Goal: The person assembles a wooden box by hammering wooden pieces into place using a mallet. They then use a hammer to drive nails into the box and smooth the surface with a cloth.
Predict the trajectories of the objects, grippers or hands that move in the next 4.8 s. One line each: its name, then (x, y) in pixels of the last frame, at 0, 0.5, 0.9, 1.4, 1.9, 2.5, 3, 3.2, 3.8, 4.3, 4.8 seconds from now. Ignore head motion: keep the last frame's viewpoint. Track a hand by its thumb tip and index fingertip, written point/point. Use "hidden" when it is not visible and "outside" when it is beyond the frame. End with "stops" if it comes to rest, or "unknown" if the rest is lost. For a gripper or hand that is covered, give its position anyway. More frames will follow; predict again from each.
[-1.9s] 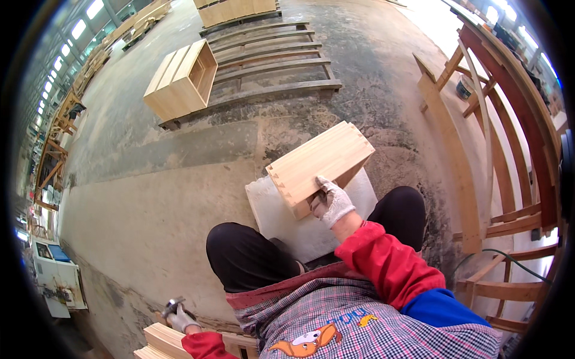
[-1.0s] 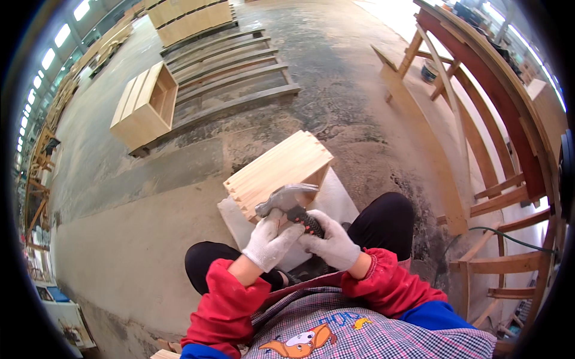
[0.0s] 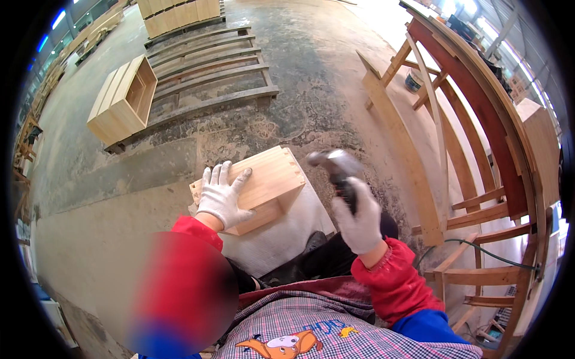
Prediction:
claw hammer with black handle: (341, 180) (324, 183) (323, 178) (331, 175) (334, 160) (321, 173) (317, 167) (320, 170) (312, 152) (318, 140) (325, 149)
right hand: (337, 200)/(348, 179) (327, 197)/(332, 183) (323, 193)/(330, 180) (329, 187)/(338, 179) (332, 180)/(338, 168) (321, 183)/(328, 179) (317, 180)/(327, 173) (322, 181)/(330, 171) (309, 165)/(318, 155) (316, 158)/(323, 147) (324, 166)/(329, 152)

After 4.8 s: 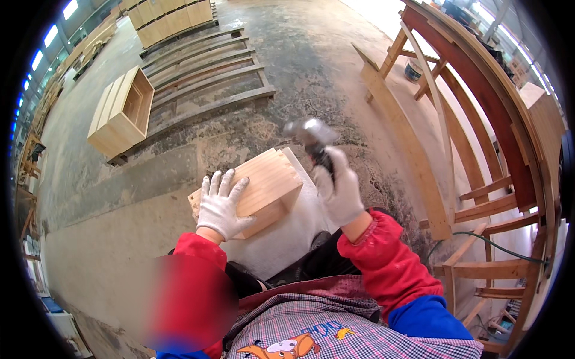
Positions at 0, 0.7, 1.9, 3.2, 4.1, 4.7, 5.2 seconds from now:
claw hammer with black handle: (317, 151) (306, 135) (302, 138) (297, 152) (308, 149) (306, 157) (321, 163)
right hand: (317, 169)/(322, 154) (302, 153)/(307, 141) (300, 151)/(303, 144) (300, 161)/(309, 157) (306, 163)/(313, 154) (308, 168)/(316, 161) (317, 179)/(321, 173)

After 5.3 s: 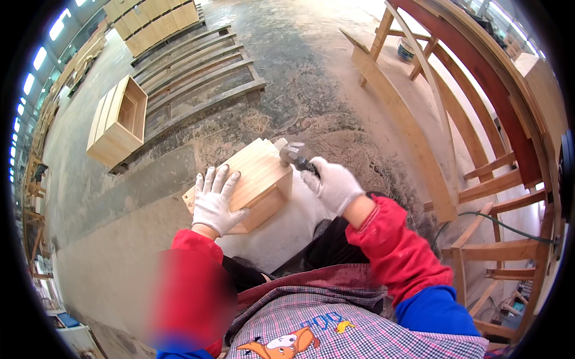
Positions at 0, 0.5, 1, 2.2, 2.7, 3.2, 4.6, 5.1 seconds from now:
claw hammer with black handle: (300, 162) (303, 154) (298, 141) (287, 151) (276, 131) (273, 159) (296, 158) (309, 167)
dark blue patterned cloth: hidden hidden hidden hidden hidden hidden outside (228, 199)
left hand: (244, 211)/(234, 174) (242, 212)/(233, 176) (244, 210)/(235, 174) (246, 209)/(237, 172) (244, 211)/(235, 174) (248, 210)/(235, 176) outside (227, 203)/(216, 178)
right hand: (305, 173)/(312, 168) (307, 166)/(315, 158) (298, 156)/(304, 148) (287, 161)/(296, 154) (277, 140)/(289, 136) (277, 169)/(284, 161) (295, 157)/(298, 160) (305, 169)/(307, 173)

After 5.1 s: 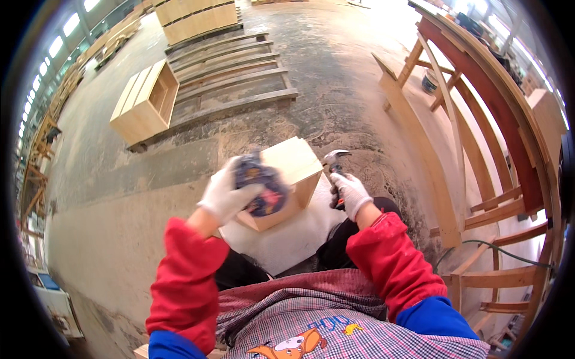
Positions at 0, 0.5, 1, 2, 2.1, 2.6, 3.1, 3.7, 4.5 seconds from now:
claw hammer with black handle: (336, 172) (333, 178) (334, 181) (297, 185) (294, 186) (253, 193) (245, 209) (231, 193) (228, 191)
dark blue patterned cloth: (261, 186) (312, 165) (307, 143) (203, 210) (226, 215) hidden hidden hidden hidden
left hand: (260, 188)/(252, 164) (318, 161)/(305, 142) (306, 137)/(291, 130) (202, 202)/(182, 188) (228, 215)/(209, 195) (253, 207)/(226, 186) (252, 207)/(226, 189) (247, 208)/(227, 190) (245, 210)/(227, 193)
right hand: (332, 174)/(334, 178) (329, 183)/(327, 185) (329, 188)/(328, 188) (302, 205)/(304, 188) (299, 206)/(301, 189) (256, 225)/(252, 193) (255, 226)/(256, 207) (239, 210)/(242, 193) (235, 208)/(243, 196)

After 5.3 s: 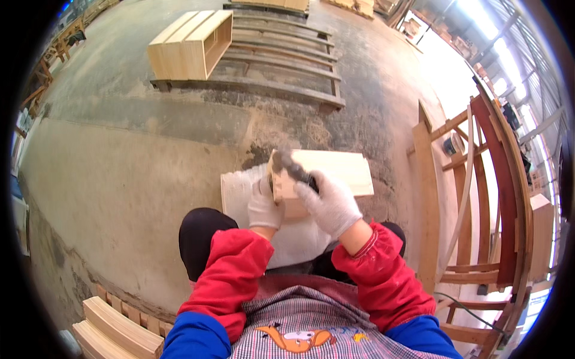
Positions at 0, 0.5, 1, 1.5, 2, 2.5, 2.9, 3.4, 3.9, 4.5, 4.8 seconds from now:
claw hammer with black handle: (296, 171) (312, 132) (307, 151) (292, 162) (302, 153) (320, 155) (317, 167) (305, 185) (294, 195) (309, 179) (294, 172)
right hand: (298, 187)/(307, 184) (307, 157)/(312, 151) (302, 166)/(310, 164) (294, 170)/(306, 169) (299, 174)/(307, 166) (309, 182)/(315, 169) (310, 194)/(313, 177) (300, 204)/(306, 190) (300, 206)/(308, 198) (308, 204)/(313, 191) (298, 192)/(305, 180)

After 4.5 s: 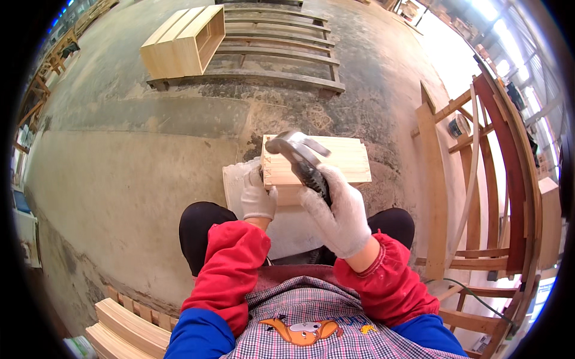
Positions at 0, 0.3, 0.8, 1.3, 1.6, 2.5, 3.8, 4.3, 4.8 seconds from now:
claw hammer with black handle: (304, 165) (291, 159) (298, 155) (290, 160) (288, 156) (280, 136) (295, 170) (358, 158) (360, 161)
dark blue patterned cloth: hidden hidden hidden hidden hidden hidden hidden (247, 197) (256, 169)
left hand: (272, 186)/(259, 165) (272, 185)/(259, 164) (273, 184)/(260, 163) (273, 183)/(261, 162) (272, 183)/(260, 162) (268, 183)/(254, 163) (268, 185)/(259, 167) (251, 181)/(241, 160) (270, 167)/(266, 144)
right hand: (303, 191)/(310, 177) (296, 179)/(303, 166) (290, 179)/(302, 167) (293, 177)/(303, 168) (291, 165)/(300, 157) (282, 143)/(297, 143) (298, 188)/(304, 183) (360, 170)/(363, 163) (360, 175)/(358, 171)

